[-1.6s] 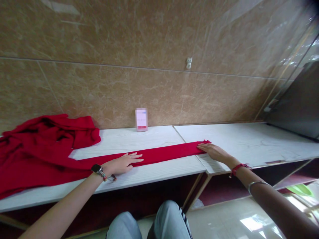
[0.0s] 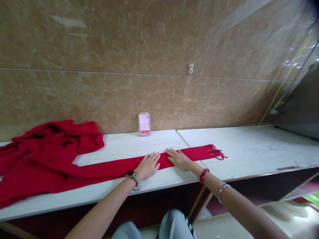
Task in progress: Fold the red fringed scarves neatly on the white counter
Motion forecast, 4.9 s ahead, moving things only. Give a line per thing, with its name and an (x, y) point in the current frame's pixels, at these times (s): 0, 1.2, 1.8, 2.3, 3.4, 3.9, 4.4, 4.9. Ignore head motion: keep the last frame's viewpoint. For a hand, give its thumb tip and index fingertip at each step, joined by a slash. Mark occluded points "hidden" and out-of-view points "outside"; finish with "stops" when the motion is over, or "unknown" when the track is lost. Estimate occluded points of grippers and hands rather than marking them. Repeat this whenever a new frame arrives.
red fringed scarf: (112, 169) (109, 170) (107, 170) (115, 171) (121, 172) (110, 169) (108, 171) (111, 172)
left hand: (159, 164)/(161, 156) (147, 167)/(148, 159) (136, 174)/(139, 163) (111, 174)/(116, 172) (120, 175)/(123, 177) (134, 170)/(137, 161) (135, 173)/(136, 160) (150, 163)/(150, 154)
right hand: (168, 159)/(164, 152) (166, 159)/(162, 153) (162, 162)/(158, 155) (152, 169)/(145, 168) (151, 172)/(146, 172) (140, 172)/(138, 161) (170, 163)/(165, 158) (166, 160)/(162, 152)

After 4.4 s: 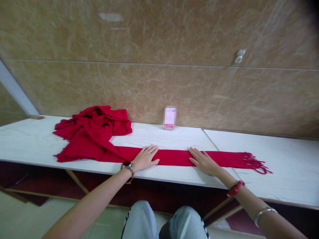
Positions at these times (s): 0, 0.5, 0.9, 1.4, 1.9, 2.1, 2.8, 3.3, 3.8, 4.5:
red fringed scarf: (136, 153) (138, 155) (138, 154) (136, 154) (136, 156) (143, 157) (154, 152) (162, 151) (168, 149) (166, 150)
left hand: (159, 161)/(160, 149) (174, 155)/(174, 147) (182, 158)/(181, 150) (183, 158)/(182, 150) (167, 159)/(168, 152) (140, 156)/(141, 148) (146, 149)/(145, 143) (129, 148)/(130, 144) (129, 145)/(136, 141) (124, 151)/(130, 148)
right hand: (193, 160)/(188, 154) (190, 156)/(186, 147) (214, 159)/(207, 152) (237, 157)/(229, 154) (178, 155)/(174, 149) (180, 156)/(176, 149) (171, 150)/(169, 142) (180, 155)/(174, 148) (188, 151)/(183, 143) (183, 155)/(175, 151)

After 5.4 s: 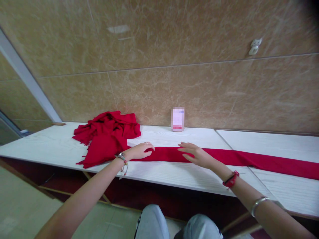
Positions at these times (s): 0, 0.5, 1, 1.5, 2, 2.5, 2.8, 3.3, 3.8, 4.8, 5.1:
red fringed scarf: (172, 155) (170, 155) (166, 154) (172, 155) (170, 151) (173, 151) (177, 151) (167, 148) (169, 148) (166, 153) (157, 151)
left hand: (150, 153)/(155, 152) (163, 158)/(164, 149) (162, 157)/(162, 147) (162, 157)/(162, 147) (196, 154)/(195, 146) (169, 152)/(171, 145) (177, 150)/(179, 143) (194, 153)/(195, 146) (195, 153)/(196, 146) (163, 155)/(166, 149) (151, 151)/(156, 150)
right hand: (184, 155)/(177, 151) (175, 158)/(172, 149) (168, 156)/(167, 148) (240, 160)/(230, 157) (206, 158)/(202, 150) (262, 159)/(251, 156) (236, 150)/(231, 142) (260, 159)/(252, 154) unknown

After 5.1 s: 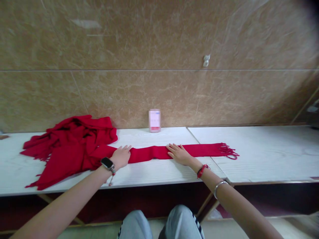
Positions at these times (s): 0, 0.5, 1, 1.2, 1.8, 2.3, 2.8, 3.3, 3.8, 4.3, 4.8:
red fringed scarf: (135, 155) (134, 150) (135, 152) (134, 150) (128, 147) (126, 150) (126, 150) (125, 150) (125, 151) (128, 149) (129, 147)
left hand: (128, 156)/(134, 154) (157, 151)/(160, 146) (179, 150)/(181, 144) (168, 150)/(171, 146) (157, 149)/(161, 145) (156, 149)/(160, 145) (155, 150)/(160, 145) (156, 150)/(159, 145) (156, 150)/(159, 144) (160, 151)/(162, 146) (158, 150)/(163, 145)
right hand: (169, 154)/(166, 147) (200, 151)/(195, 147) (200, 149)/(195, 144) (200, 150)/(196, 150) (207, 152)/(204, 154) (212, 159)/(209, 161) (196, 150)/(196, 153) (184, 147)/(183, 149) (184, 151)/(180, 150) (182, 151)/(176, 144) (187, 148)/(178, 146)

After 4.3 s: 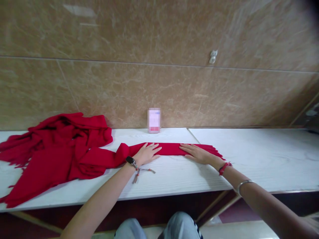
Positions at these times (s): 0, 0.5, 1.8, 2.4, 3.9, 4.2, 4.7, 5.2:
left hand: (160, 156)/(162, 149) (159, 154)/(164, 148) (163, 152)/(169, 143) (163, 138)/(170, 127) (178, 159)/(184, 154) (185, 160)/(187, 155) (193, 154)/(193, 155) (192, 155)/(193, 157)
right hand: (184, 156)/(178, 148) (189, 152)/(179, 149) (182, 135)/(177, 133) (191, 123)/(184, 116) (200, 149)/(195, 142) (214, 156)/(206, 150) stops

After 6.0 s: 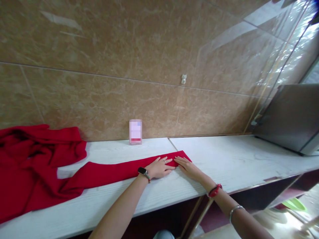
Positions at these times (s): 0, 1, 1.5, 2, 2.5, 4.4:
left hand: (171, 172)/(176, 169) (161, 172)/(164, 160) (147, 169)/(155, 166) (141, 169)/(155, 163) (145, 164)/(150, 162) (89, 185)/(109, 174)
right hand: (178, 165)/(172, 160) (175, 170)/(168, 165) (168, 167)/(161, 163) (167, 164)/(163, 161) (167, 163)/(162, 161) (133, 171)/(127, 170)

